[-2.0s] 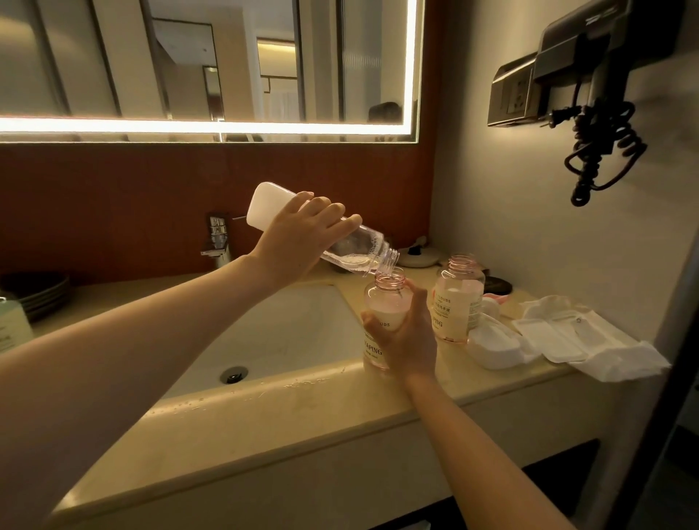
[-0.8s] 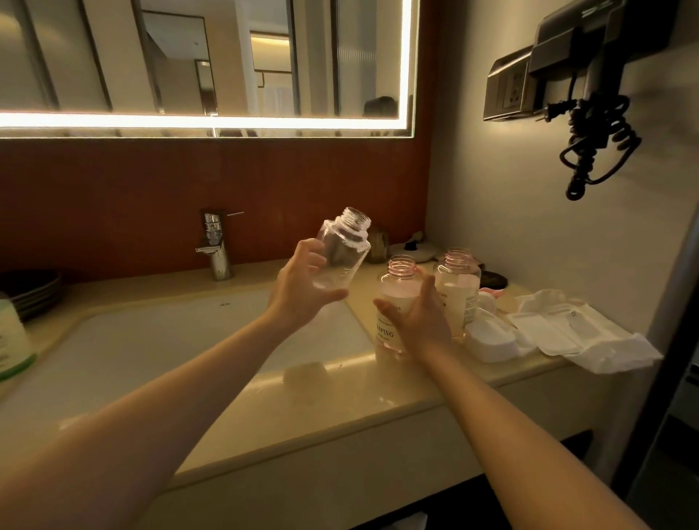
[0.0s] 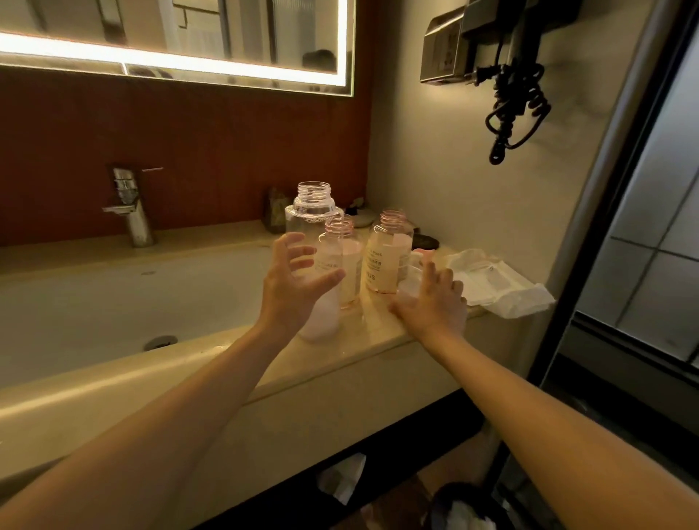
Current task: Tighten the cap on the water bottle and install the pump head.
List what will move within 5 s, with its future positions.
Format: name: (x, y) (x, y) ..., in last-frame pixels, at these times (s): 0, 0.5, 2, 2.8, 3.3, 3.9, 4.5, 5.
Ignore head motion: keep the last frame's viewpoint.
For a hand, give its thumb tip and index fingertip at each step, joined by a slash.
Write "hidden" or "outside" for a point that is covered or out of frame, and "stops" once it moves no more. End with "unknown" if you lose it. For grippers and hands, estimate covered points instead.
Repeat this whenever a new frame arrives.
white bottle cap: (421, 297) (420, 248) (304, 183) (304, 185) (306, 186) (309, 190) stops
right hand: (387, 293)/(423, 258) (402, 244)/(435, 223) (290, 174)/(305, 138) (279, 187)/(303, 161) (279, 191)/(304, 165) (289, 177)/(304, 162) (272, 181)/(304, 155) (276, 178)/(285, 159)

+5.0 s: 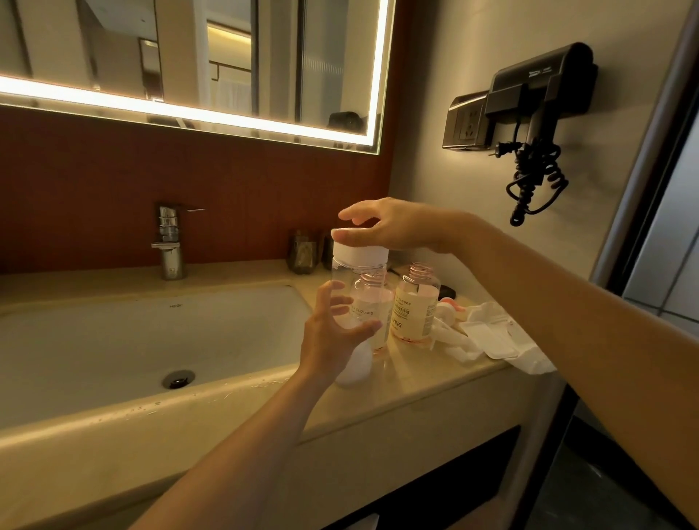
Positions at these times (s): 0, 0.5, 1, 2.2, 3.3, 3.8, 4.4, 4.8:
tall clear water bottle: (354, 313) (353, 313) (354, 313) (357, 280) (362, 266) stops
white bottle cap: (359, 248) (359, 247) (358, 250) (363, 228) (368, 225) stops
pink labeled bottle: (415, 305) (415, 305) (415, 305) (415, 305) (417, 305) (389, 319) (386, 326) (385, 327)
pink and white pump head: (447, 308) (447, 308) (447, 308) (454, 306) (470, 245) (446, 190) (398, 252) (395, 265)
left hand: (383, 318)/(345, 281) (383, 319)/(345, 281) (384, 317)/(342, 282) (381, 281)/(351, 255) (433, 304)/(396, 276) (410, 325)/(374, 290) stops
right hand: (334, 234)/(336, 216) (335, 247)/(345, 219) (327, 230)/(359, 230) (452, 290)/(459, 303) (461, 239)/(466, 245) (438, 186)/(443, 190) (392, 264)/(403, 244) (388, 280)/(398, 262)

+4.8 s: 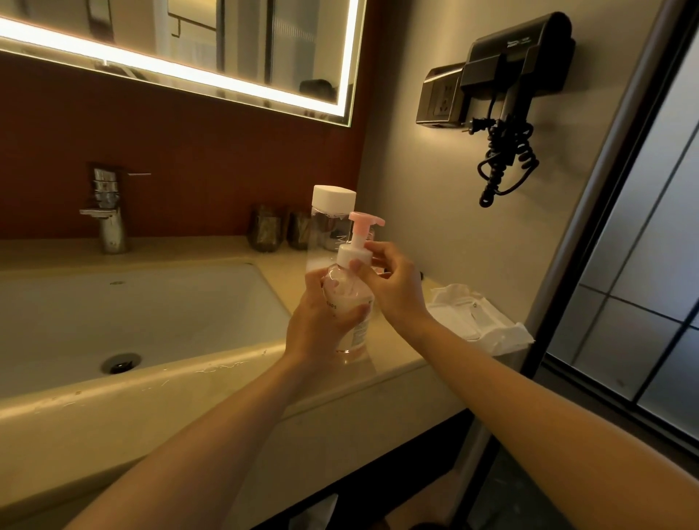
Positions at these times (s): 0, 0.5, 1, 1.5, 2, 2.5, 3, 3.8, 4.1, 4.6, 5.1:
pink labeled bottle: (347, 307) (347, 307) (346, 307) (346, 307) (346, 306) (346, 305) (346, 306) (346, 306) (343, 305) (324, 280) (316, 266)
pink and white pump head: (358, 240) (359, 240) (360, 238) (357, 239) (357, 239) (355, 237) (356, 238) (356, 240) (352, 242) (329, 226) (321, 215)
left hand: (369, 303)/(333, 269) (369, 304)/(333, 269) (368, 306)/(333, 268) (370, 306)/(333, 268) (369, 305)/(331, 269) (371, 306)/(333, 270) (369, 307)/(332, 270) (369, 307)/(335, 269) (365, 306)/(330, 267) (337, 281)/(310, 247) (313, 277)/(283, 243)
right hand: (351, 257)/(363, 238) (363, 249)/(358, 236) (342, 251)/(360, 236) (347, 249)/(364, 242) (329, 257)/(359, 238) (325, 247)/(359, 237) (326, 249)/(359, 232) (336, 262)/(351, 241) (349, 245)/(352, 240) (399, 239)/(394, 249) (389, 229)/(371, 243)

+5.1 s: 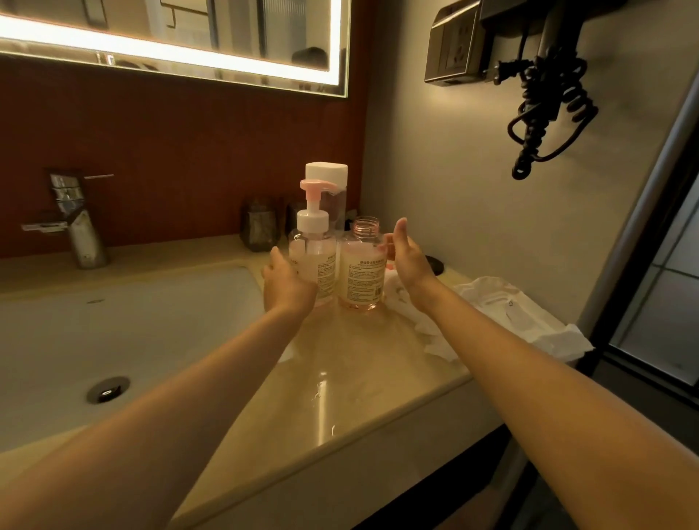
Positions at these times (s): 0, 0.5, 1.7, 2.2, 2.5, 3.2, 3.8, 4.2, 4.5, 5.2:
pink labeled bottle: (363, 267) (351, 274) (343, 314) stops
pink and white pump head: (392, 278) (390, 278) (414, 128) (340, 241) stops
left hand: (311, 282)/(272, 244) (372, 280)/(315, 250) (366, 325)/(323, 291) stops
right hand: (398, 217)/(379, 234) (383, 266)/(404, 260) (394, 137)/(427, 135) (329, 262)/(355, 235) (336, 239)/(347, 216) (326, 249)/(348, 235) (326, 239)/(357, 231) (327, 246)/(364, 228) (336, 251)/(357, 236) (327, 246)/(343, 221)

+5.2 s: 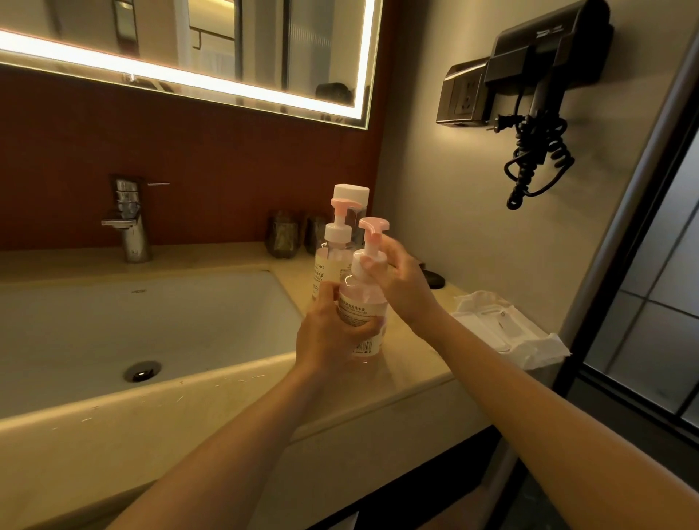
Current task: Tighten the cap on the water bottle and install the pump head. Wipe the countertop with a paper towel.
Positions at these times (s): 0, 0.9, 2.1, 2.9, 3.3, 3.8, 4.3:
pink labeled bottle: (362, 313) (362, 313) (361, 313) (355, 286) (387, 274) stops
pink and white pump head: (371, 246) (372, 246) (371, 249) (364, 231) (396, 226) stops
white paper towel: (439, 334) (439, 334) (439, 334) (435, 329) (436, 327) (432, 302) (360, 271)
left hand: (382, 316)/(347, 288) (381, 315)/(348, 287) (378, 316)/(348, 287) (377, 289)/(331, 240) (406, 280)/(371, 237) (412, 296)/(413, 276) (359, 241)/(355, 254)
right hand: (357, 252)/(368, 234) (354, 254)/(375, 235) (362, 259)/(371, 250) (424, 321)/(431, 314) (428, 310)/(428, 311) (425, 271)/(419, 276) (339, 301)/(367, 289)

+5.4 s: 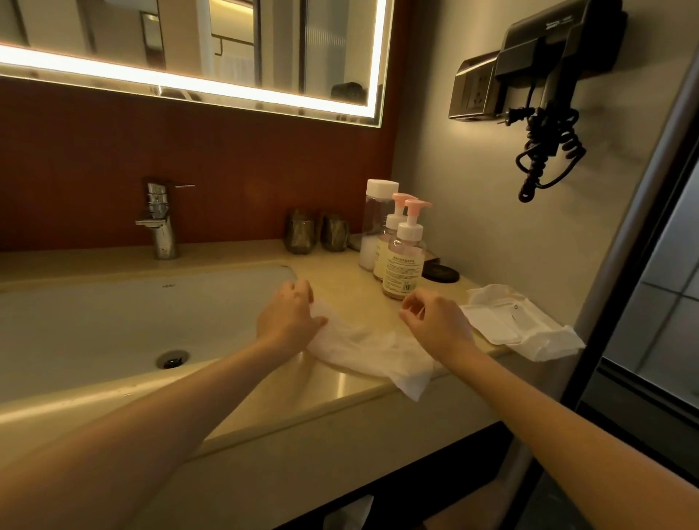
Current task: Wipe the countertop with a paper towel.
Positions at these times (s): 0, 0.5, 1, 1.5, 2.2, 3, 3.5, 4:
white paper towel: (369, 352) (371, 332) (356, 293) (349, 292) (358, 357) (276, 399) (7, 465) outside
left hand: (326, 313)/(314, 295) (347, 325)/(343, 336) (338, 287)/(338, 289) (338, 286)/(341, 282) (347, 335)/(346, 316) (276, 406)/(270, 358) (1, 477)/(59, 400) outside
right hand: (398, 306)/(401, 304) (386, 334)/(385, 324) (363, 296)/(365, 294) (355, 296)/(364, 292) (369, 356)/(385, 352) (327, 349)/(329, 342) (104, 391)/(109, 377) (20, 382)/(1, 384)

